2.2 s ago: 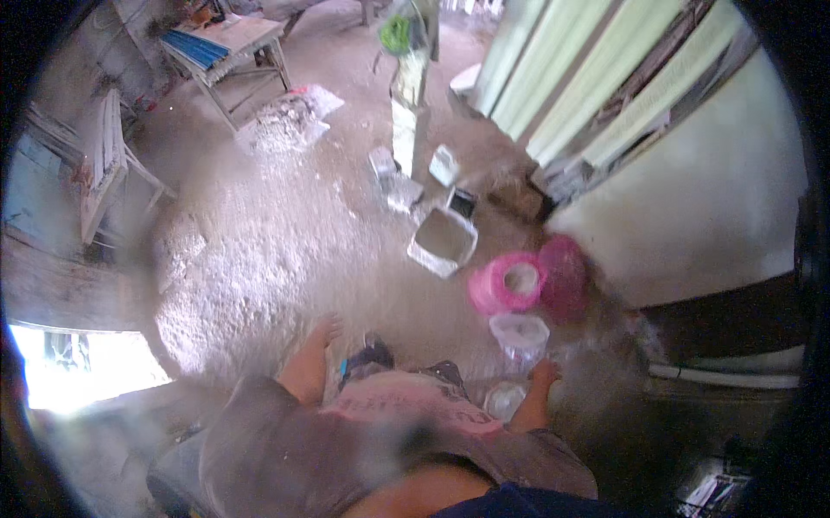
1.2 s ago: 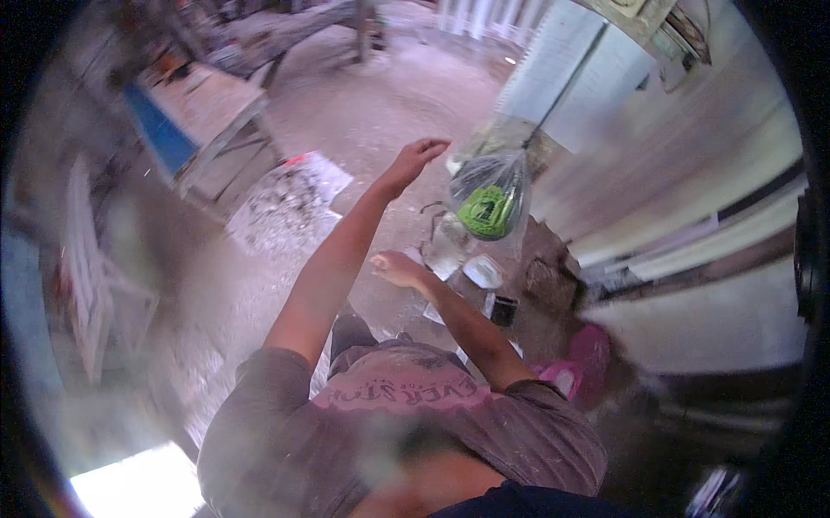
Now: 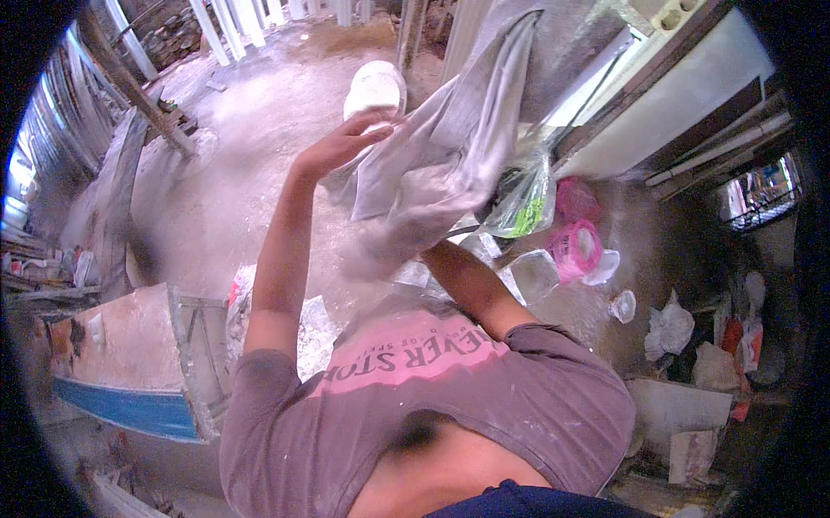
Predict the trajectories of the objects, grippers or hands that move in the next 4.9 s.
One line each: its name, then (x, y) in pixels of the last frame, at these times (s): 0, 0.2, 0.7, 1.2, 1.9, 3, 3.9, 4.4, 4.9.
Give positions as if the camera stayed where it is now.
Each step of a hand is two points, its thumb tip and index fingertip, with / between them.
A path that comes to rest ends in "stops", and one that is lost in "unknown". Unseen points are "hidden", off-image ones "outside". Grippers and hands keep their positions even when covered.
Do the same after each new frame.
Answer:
light grey cloth: (447, 153) (436, 163) (462, 127) (473, 116) (471, 114) (457, 131) hidden hidden hidden
left hand: (392, 141)/(405, 132) (364, 172)/(362, 156) (385, 189)/(383, 176) (428, 181)/(428, 183) (435, 191)/(438, 190) (393, 218)/(416, 210) (277, 510)/(266, 494) outside outside
right hand: (379, 175)/(363, 179) (352, 207)/(334, 219) (397, 262)/(399, 263) (372, 212)/(374, 206) (392, 216)/(392, 205) (407, 204)/(417, 170) (224, 424)/(214, 425) (208, 474)/(202, 473) (183, 474)/(179, 469)

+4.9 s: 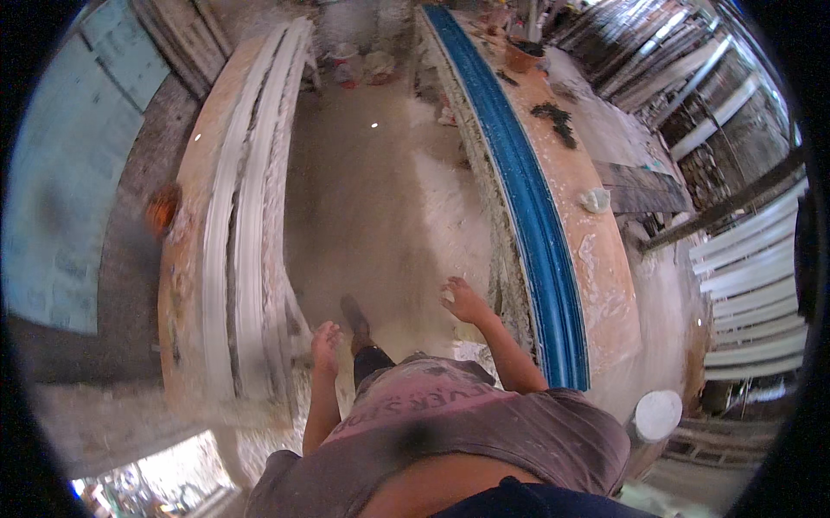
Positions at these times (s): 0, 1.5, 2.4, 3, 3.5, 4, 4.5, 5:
paintbrush with red handle: hidden (465, 17) (483, 43) (486, 39) (450, 9) outside (445, 10) outside
left hand: (326, 327)/(331, 323) (327, 140)/(329, 146) (353, 62)/(353, 67) (395, 45)/(394, 48) (370, 49)/(369, 52) (418, 13)/(418, 14) (427, 16)/(427, 16) (358, 33)/(358, 33)
right hand: (443, 303)/(444, 290) (410, 83)/(414, 83) (486, 54)/(496, 58) (486, 51)/(499, 59) (455, 25)/(458, 27) (443, 6)/(445, 9) (451, 23)/(454, 27) (438, 6)/(439, 7)

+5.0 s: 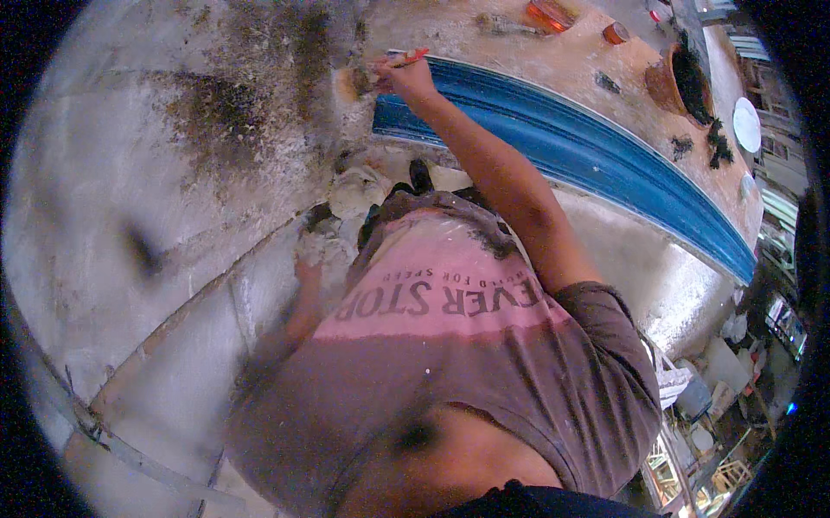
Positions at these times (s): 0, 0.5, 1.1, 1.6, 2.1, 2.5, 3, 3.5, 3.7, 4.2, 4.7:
paintbrush with red handle: (370, 78) (395, 115) (560, 138) (373, 65) (660, 178) (366, 122) (613, 197) (599, 154) (695, 202) (643, 189) (578, 151)
left hand: (322, 251)/(313, 247) (357, 213)/(357, 209) (337, 230)/(339, 232) (359, 191)/(359, 188) (346, 223)/(344, 224) (355, 204)/(357, 201) (437, 172)/(442, 163) (510, 136)/(514, 122) (502, 140)/(503, 127) (493, 130)/(492, 120) (432, 149)/(428, 141)
right hand: (373, 66)/(374, 67) (407, 120)/(408, 116) (558, 131)/(562, 131) (368, 65)/(379, 66) (657, 180)/(660, 178) (363, 126)/(365, 120) (617, 204)/(617, 199) (571, 137)/(574, 136) (674, 184)/(678, 185) (616, 178)/(614, 176) (553, 159)/(554, 153)

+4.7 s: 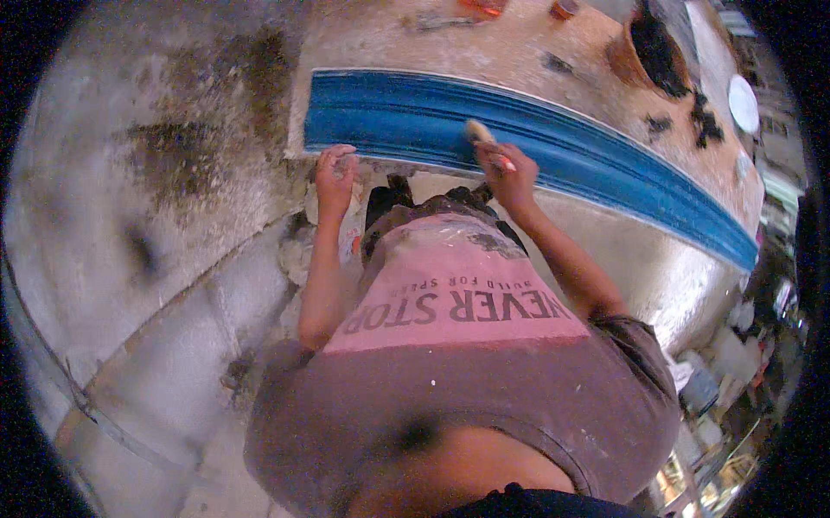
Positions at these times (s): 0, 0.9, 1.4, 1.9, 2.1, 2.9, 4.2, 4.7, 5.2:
paintbrush with red handle: (484, 141) (298, 102) (605, 201) (554, 167) (685, 220) (562, 71) (695, 146) (724, 223) (626, 187)
left hand: (356, 158)/(352, 151) (300, 189)/(298, 184) (318, 125)/(323, 122) (470, 126)/(472, 124) (472, 138)/(475, 137) (434, 102)/(438, 105) (578, 120)/(576, 121) (605, 152)/(603, 153) (585, 163)/(584, 162)
right hand: (483, 151)/(484, 145) (306, 110)/(302, 102) (609, 207)/(604, 203) (565, 177)/(561, 170) (670, 204)/(670, 204) (584, 96)/(579, 94) (694, 163)/(690, 157) (714, 212)/(715, 211) (630, 197)/(631, 192)

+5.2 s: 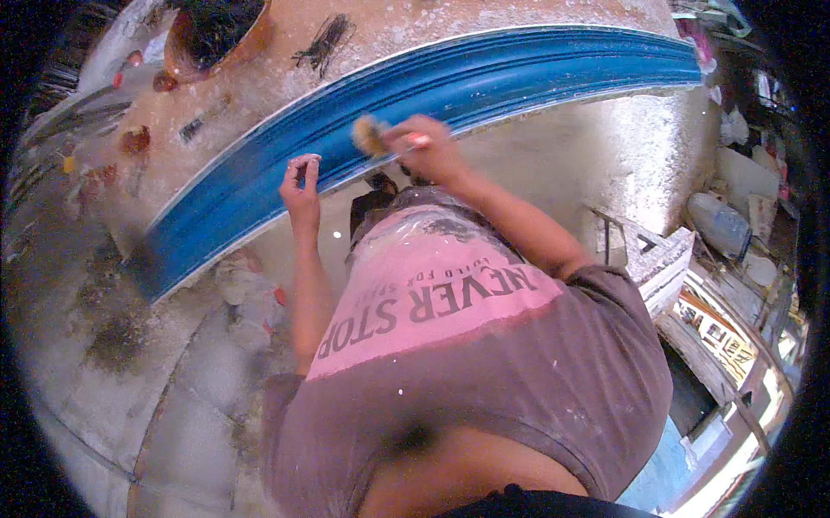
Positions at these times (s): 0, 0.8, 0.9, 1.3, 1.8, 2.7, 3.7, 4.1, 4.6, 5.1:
paintbrush with red handle: (380, 137) (528, 95) (607, 87) (546, 92) (550, 55) (600, 31) (586, 30) (632, 33) (666, 43) (580, 29)
left hand: (311, 161)/(314, 158) (303, 157)/(310, 153) (313, 148)/(320, 145) (413, 111)/(416, 111) (500, 84)/(499, 85) (535, 38)/(532, 39) (595, 138)/(587, 133) (580, 128)/(568, 126) (586, 93)/(558, 85) (586, 93)/(563, 84)
right hand: (393, 144)/(395, 135) (547, 102)/(544, 99) (604, 90)/(602, 88) (562, 94)/(558, 92) (566, 46)/(557, 45) (604, 34)/(600, 34) (589, 37)/(584, 33) (634, 32)/(632, 33) (664, 41)/(661, 40) (584, 29)/(578, 24)

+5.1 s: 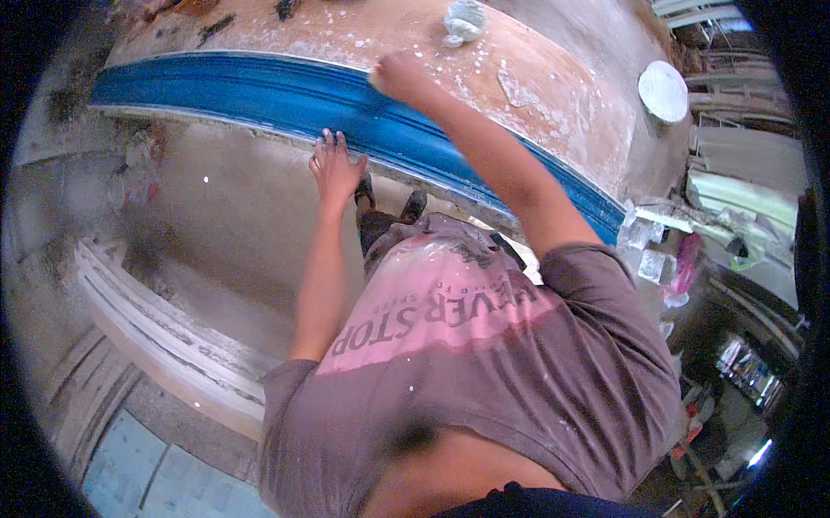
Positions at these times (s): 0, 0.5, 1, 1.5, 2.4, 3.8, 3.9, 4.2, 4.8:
paintbrush with red handle: (379, 78) (351, 103) (606, 219) (620, 217) (567, 138) (528, 181) (539, 187) (633, 241) (620, 186)
right hand: (381, 78)/(386, 75) (356, 97)/(361, 99) (604, 209)/(608, 213) (621, 209)/(619, 210) (571, 143)/(574, 138) (557, 177)/(551, 180) (560, 178)/(552, 183) (639, 232)/(638, 237) (622, 183)/(624, 188)

